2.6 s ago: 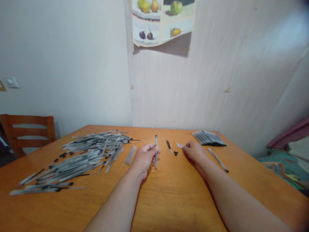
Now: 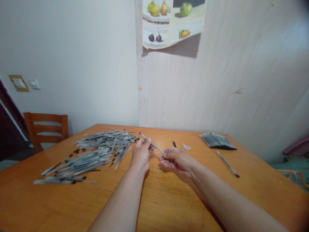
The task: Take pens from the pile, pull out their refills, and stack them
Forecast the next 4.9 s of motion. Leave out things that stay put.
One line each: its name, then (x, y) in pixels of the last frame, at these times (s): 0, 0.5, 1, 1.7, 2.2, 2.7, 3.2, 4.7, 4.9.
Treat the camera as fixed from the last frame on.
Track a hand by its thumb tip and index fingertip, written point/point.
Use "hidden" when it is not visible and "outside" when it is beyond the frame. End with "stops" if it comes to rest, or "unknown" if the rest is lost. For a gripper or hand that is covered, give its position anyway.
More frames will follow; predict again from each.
clear pen with black end: (152, 144) (154, 144) (155, 144) (156, 144) (154, 142) (158, 142) (167, 145) (229, 157) (229, 158)
left hand: (152, 138)/(150, 141) (155, 139)/(154, 143) (156, 141)/(155, 143) (157, 140)/(156, 143) (157, 140)/(156, 141) (160, 141)/(159, 139) (168, 149)/(171, 147) (174, 157)/(176, 152) (173, 156)/(175, 152)
right hand: (163, 156)/(164, 156) (163, 154)/(164, 155) (164, 154)/(165, 154) (164, 153)/(166, 154) (163, 153)/(165, 153) (167, 150)/(168, 152) (177, 136)/(176, 142) (238, 164)/(240, 171) unknown

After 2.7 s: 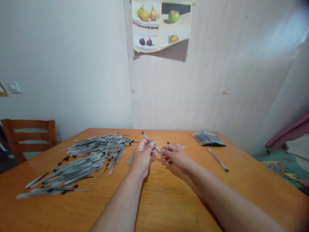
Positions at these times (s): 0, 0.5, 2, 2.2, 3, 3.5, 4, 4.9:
clear pen with black end: (152, 144) (162, 147) (228, 155) (228, 156) (227, 159) (226, 156) stops
left hand: (154, 143)/(153, 141) (162, 150)/(165, 148) (168, 158)/(170, 152) stops
right hand: (161, 151)/(162, 153) (170, 137)/(170, 143) (227, 159)/(229, 166) unknown

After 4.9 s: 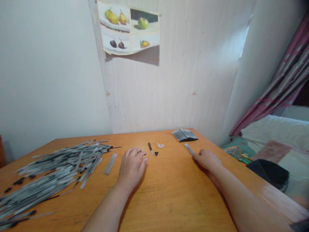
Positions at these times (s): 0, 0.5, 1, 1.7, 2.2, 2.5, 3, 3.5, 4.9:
clear pen with black end: (190, 150) (185, 153) stops
left hand: (145, 159)/(147, 155) (145, 159)/(147, 156) (126, 159)/(126, 157) (112, 164)/(113, 163) (113, 164)/(114, 163) (114, 165)/(114, 164) (116, 164)/(119, 163) (135, 164)/(136, 166) (131, 149)/(131, 154)
right hand: (195, 154)/(199, 159) (191, 150)/(195, 156) (178, 155)/(182, 161) (160, 161)/(164, 166) (152, 160)/(156, 164) (150, 160)/(154, 165) (147, 160)/(151, 164) (143, 162)/(139, 154) (152, 154)/(152, 152)

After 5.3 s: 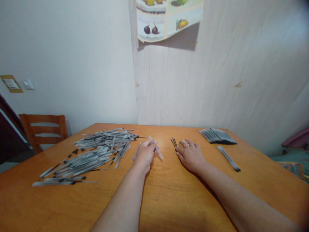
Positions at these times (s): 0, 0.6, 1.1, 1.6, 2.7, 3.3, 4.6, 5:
translucent pen barrel: (156, 148) (157, 149) (158, 152) (159, 155) (158, 155) (160, 155) (167, 149) (169, 150)
thin black ink refill: (173, 144) (171, 148) (171, 149) (168, 153) (167, 156) (168, 159) (184, 133) (182, 137)
left hand: (158, 141)/(158, 146) (159, 142)/(158, 147) (160, 144)/(160, 149) (161, 147)/(162, 151) (157, 147)/(159, 149) (159, 147)/(160, 148) (174, 151)/(171, 154) (176, 154)/(173, 158)
right hand: (177, 152)/(176, 150) (177, 155)/(173, 157) (176, 155)/(177, 158) (177, 158)/(177, 160) (177, 162)/(177, 163) (175, 163)/(175, 164) (195, 124)/(193, 122) (191, 126)/(188, 125)

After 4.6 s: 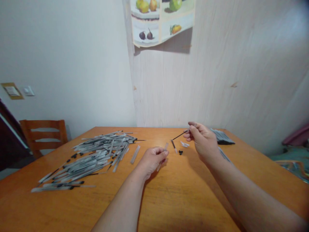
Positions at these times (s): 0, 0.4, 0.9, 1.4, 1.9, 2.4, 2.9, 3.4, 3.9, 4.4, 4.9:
translucent pen barrel: (165, 151) (166, 153) (168, 158) (166, 158) (163, 162) (164, 159) (163, 158) (163, 159) (163, 159) (164, 160) (165, 160)
thin black ink refill: (180, 135) (179, 139) (179, 142) (172, 150) (164, 160) (164, 159) hidden hidden hidden hidden hidden
small black pen end cap: hidden hidden hidden hidden hidden hidden hidden (183, 152) (182, 154) (176, 146) (174, 146)
left hand: (171, 153)/(168, 156) (173, 156)/(170, 160) (174, 159)/(173, 163) (173, 157)/(173, 160) (171, 154)/(172, 158) (171, 153)/(171, 157) (170, 152)/(170, 156) (170, 153)/(170, 156) (170, 154)/(170, 157) (173, 156)/(172, 160) (173, 157)/(173, 161)
right hand: (190, 126)/(189, 124) (187, 128)/(185, 126) (184, 131)/(188, 127) (178, 137)/(179, 138) (172, 145)/(171, 150) (173, 147)/(167, 144) (186, 146)/(183, 146) (186, 155)/(184, 157) (187, 160)/(184, 161) (176, 146)/(176, 145) (174, 145)/(175, 146)

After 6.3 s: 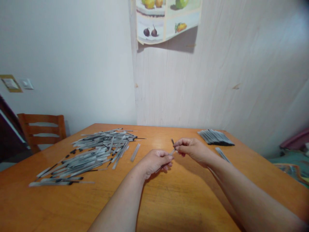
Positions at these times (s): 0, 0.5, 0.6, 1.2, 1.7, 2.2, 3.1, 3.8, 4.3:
left hand: (174, 159)/(174, 162) (174, 158)/(173, 162) (174, 159)/(173, 162) (176, 160)/(174, 165) (174, 158)/(173, 162) (176, 160)/(174, 165) (177, 159)/(174, 165) (172, 153)/(175, 159) (173, 155)/(170, 159)
right hand: (176, 149)/(175, 149) (176, 148)/(176, 150) (175, 148)/(177, 151) (173, 146)/(183, 155) (175, 146)/(178, 152) (173, 145)/(183, 155) (173, 146)/(182, 155) (177, 144)/(179, 150) (174, 143)/(178, 150)

